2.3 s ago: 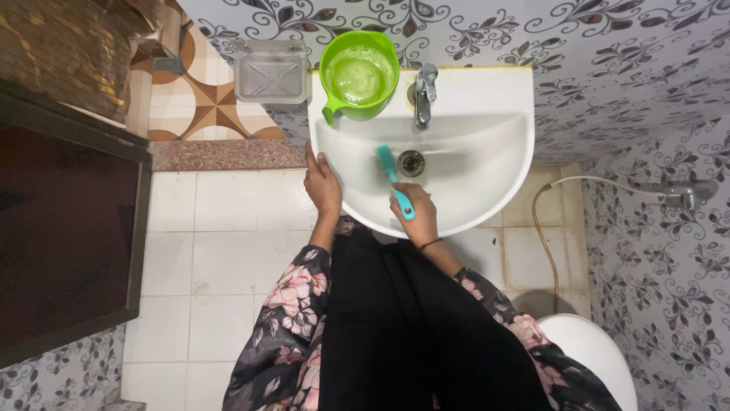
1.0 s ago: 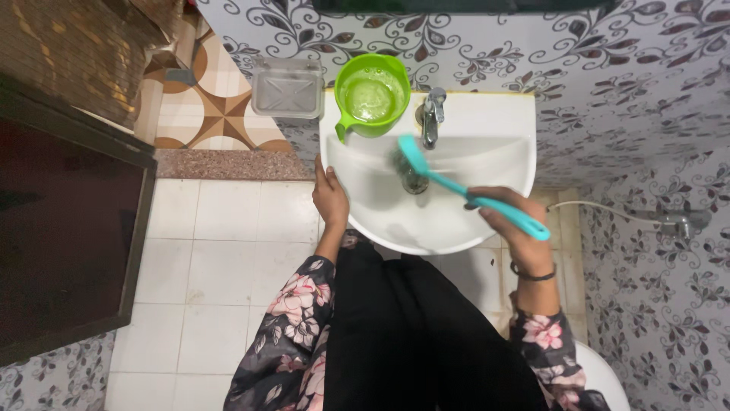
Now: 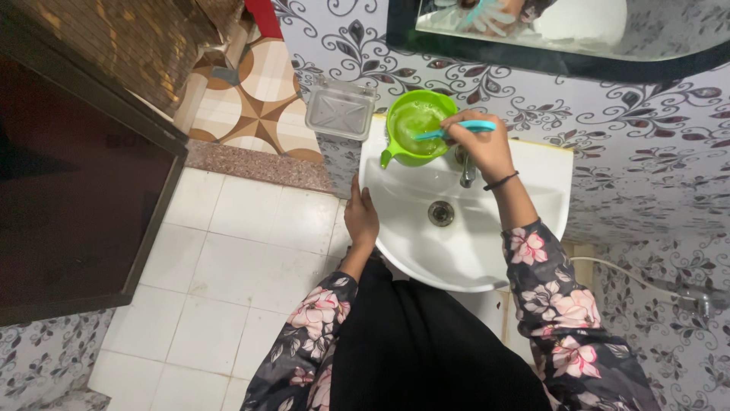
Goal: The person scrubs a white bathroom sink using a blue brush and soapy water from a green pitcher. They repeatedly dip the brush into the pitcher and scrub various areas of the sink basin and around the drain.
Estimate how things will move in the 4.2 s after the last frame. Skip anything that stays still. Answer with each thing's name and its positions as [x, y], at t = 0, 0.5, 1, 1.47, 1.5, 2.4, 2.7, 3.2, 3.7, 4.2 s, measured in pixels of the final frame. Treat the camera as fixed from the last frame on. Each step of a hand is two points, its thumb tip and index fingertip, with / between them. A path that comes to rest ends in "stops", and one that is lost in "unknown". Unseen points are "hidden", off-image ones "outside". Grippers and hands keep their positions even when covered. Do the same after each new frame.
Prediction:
turquoise scrub brush: [447, 131] [443, 141] [457, 134] [453, 137] [453, 137] [444, 136] [443, 132] [446, 132] [447, 136] [451, 149]
right hand: [451, 127]/[444, 125] [442, 150]/[437, 139] [457, 134]/[453, 129] [454, 138]/[448, 132] [456, 137]/[450, 132] [446, 139]/[440, 130] [444, 136]/[440, 128] [456, 141]/[449, 128] [454, 143]/[449, 131] [461, 161]/[458, 149]

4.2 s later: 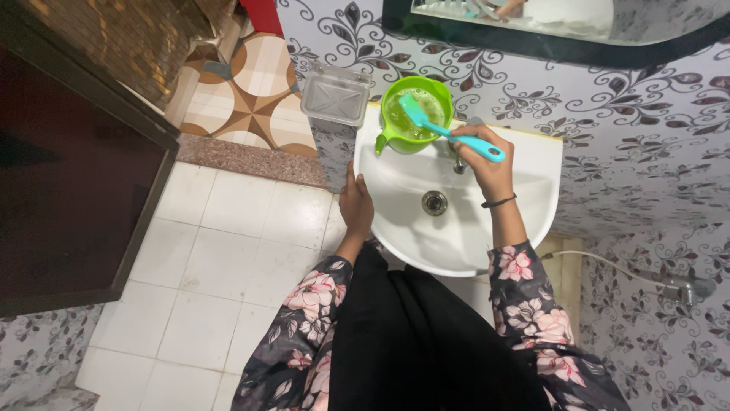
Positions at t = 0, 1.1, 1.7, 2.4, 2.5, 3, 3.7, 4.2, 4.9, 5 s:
turquoise scrub brush: [449, 134] [486, 212] [495, 270] [501, 248] [494, 246] [490, 233] [447, 227] [415, 212] [428, 225] [411, 230]
right hand: [459, 145]/[456, 134] [507, 236]/[502, 222] [495, 283]/[495, 271] [483, 268]/[489, 256] [473, 263]/[479, 252] [475, 246]/[476, 234] [440, 243]/[437, 229] [416, 231]/[418, 219] [422, 238]/[425, 230] [419, 246]/[418, 237]

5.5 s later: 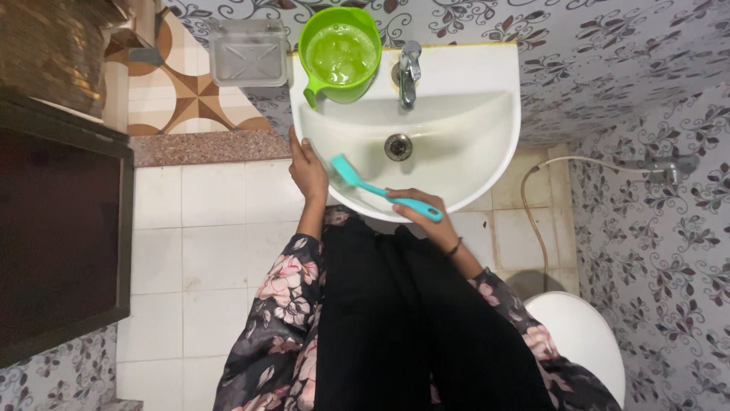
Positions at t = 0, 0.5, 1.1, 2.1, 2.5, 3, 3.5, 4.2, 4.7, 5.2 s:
turquoise scrub brush: [383, 193] [452, 200] [475, 196] [366, 185] [395, 166] [384, 162] [361, 160] [437, 146] [444, 156] [448, 193]
left hand: [305, 141]/[293, 125] [305, 142]/[293, 126] [305, 142]/[294, 124] [297, 135]/[279, 119] stops
right hand: [398, 209]/[393, 197] [450, 213]/[452, 200] [463, 218]/[466, 204] [382, 204]/[377, 188] [388, 184]/[393, 174] [371, 179]/[376, 173] [360, 177]/[361, 163] [428, 168]/[427, 148] [436, 179]/[436, 168] [446, 200]/[445, 190]

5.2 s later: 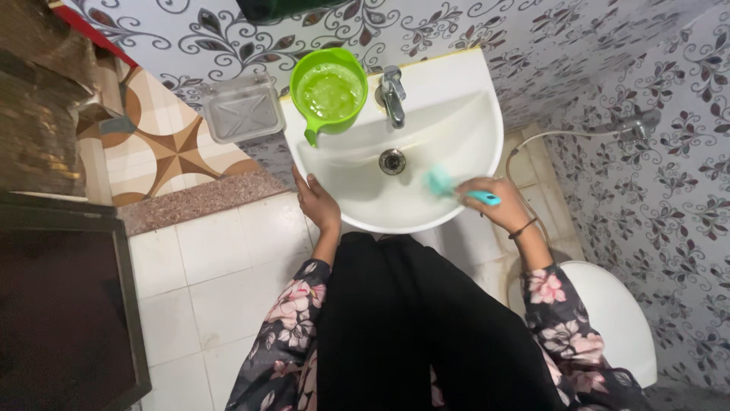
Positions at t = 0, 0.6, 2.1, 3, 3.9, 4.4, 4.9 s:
turquoise scrub brush: [462, 192] [421, 191] [362, 178] [383, 198] [395, 203] [395, 197] [448, 183]
right hand: [463, 199]/[459, 190] [424, 207]/[419, 196] [373, 189]/[369, 176] [389, 209]/[385, 198] [407, 213]/[401, 205] [400, 205]/[397, 195] [433, 208]/[435, 193]

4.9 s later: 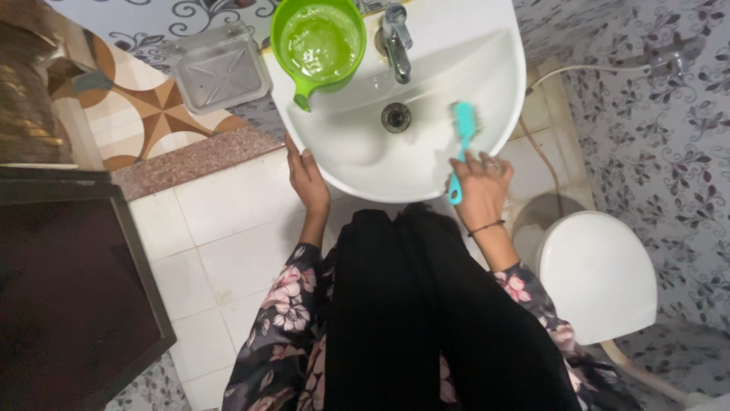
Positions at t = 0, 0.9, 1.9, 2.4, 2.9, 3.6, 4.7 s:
turquoise scrub brush: [462, 153] [469, 179] [497, 107] [516, 22] [461, 44] [457, 64] [450, 103]
left hand: [305, 151]/[287, 134] [388, 169]/[387, 147] [353, 150]/[349, 140] stops
right hand: [445, 182]/[447, 165] [471, 199]/[466, 183] [504, 126]/[498, 109] [500, 56]/[504, 36] [471, 74]/[466, 58] [462, 94]/[463, 76] [456, 133]/[454, 117]

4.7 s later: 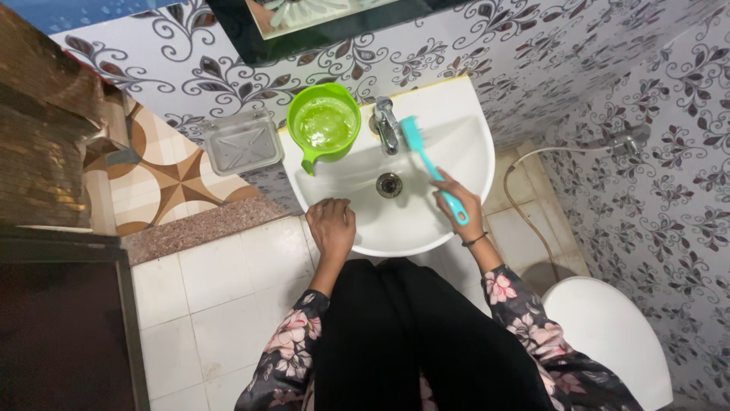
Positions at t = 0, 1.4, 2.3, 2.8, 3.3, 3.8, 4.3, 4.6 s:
turquoise scrub brush: [432, 171] [354, 137] [427, 113] [446, 150] [484, 118] [430, 132] [454, 127] [451, 143]
right hand: [438, 195]/[436, 182] [362, 155]/[351, 139] [441, 142]/[433, 123] [453, 169]/[449, 154] [473, 139]/[474, 122] [435, 154]/[434, 140] [449, 154]/[450, 137] [452, 168]/[450, 151]

